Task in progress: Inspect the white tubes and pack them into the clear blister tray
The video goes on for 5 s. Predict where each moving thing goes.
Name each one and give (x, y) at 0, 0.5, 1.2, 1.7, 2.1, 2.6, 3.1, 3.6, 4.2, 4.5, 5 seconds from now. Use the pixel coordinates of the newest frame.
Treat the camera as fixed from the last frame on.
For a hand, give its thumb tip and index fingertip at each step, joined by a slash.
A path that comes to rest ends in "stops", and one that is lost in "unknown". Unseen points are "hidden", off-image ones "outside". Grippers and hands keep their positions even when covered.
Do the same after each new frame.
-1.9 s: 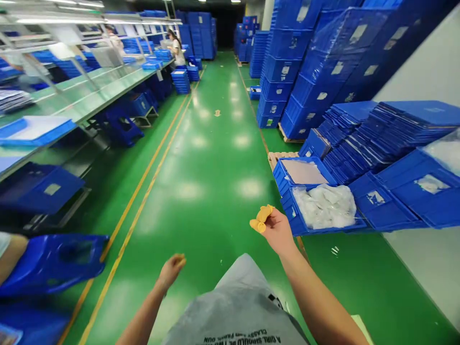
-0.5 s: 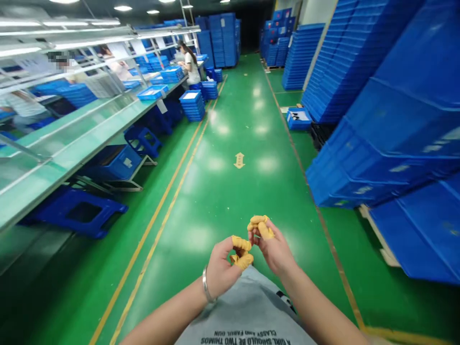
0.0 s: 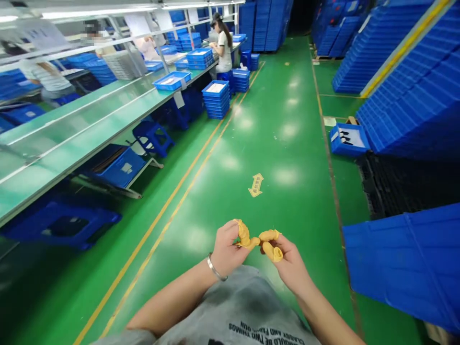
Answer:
left hand: (258, 236)/(246, 245) (307, 96)/(298, 90) (303, 52)/(299, 48) (301, 33)/(299, 32) (297, 29)/(294, 32) (293, 25)/(290, 26) (285, 21)/(284, 23) (280, 18)/(280, 22) (269, 19)/(271, 23) (265, 20)/(266, 23) (257, 16)/(257, 20)
right hand: (262, 245)/(260, 240) (304, 102)/(300, 106) (304, 47)/(301, 50) (302, 37)/(303, 33) (298, 30)/(297, 29) (294, 27)/(293, 26) (284, 23)/(284, 23) (280, 22)/(280, 22) (270, 19)/(270, 19) (266, 20)/(266, 20) (258, 18)/(258, 18)

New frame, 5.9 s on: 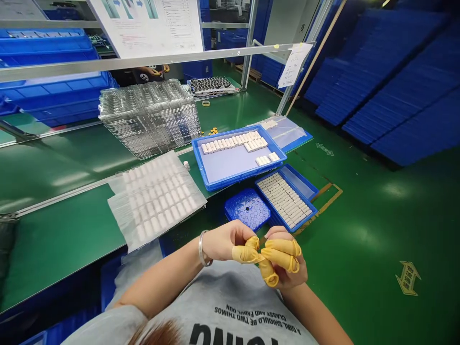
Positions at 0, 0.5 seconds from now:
left hand: (259, 259)/(249, 260) (271, 232)/(255, 228)
right hand: (272, 262)/(266, 256) (264, 227)/(255, 224)

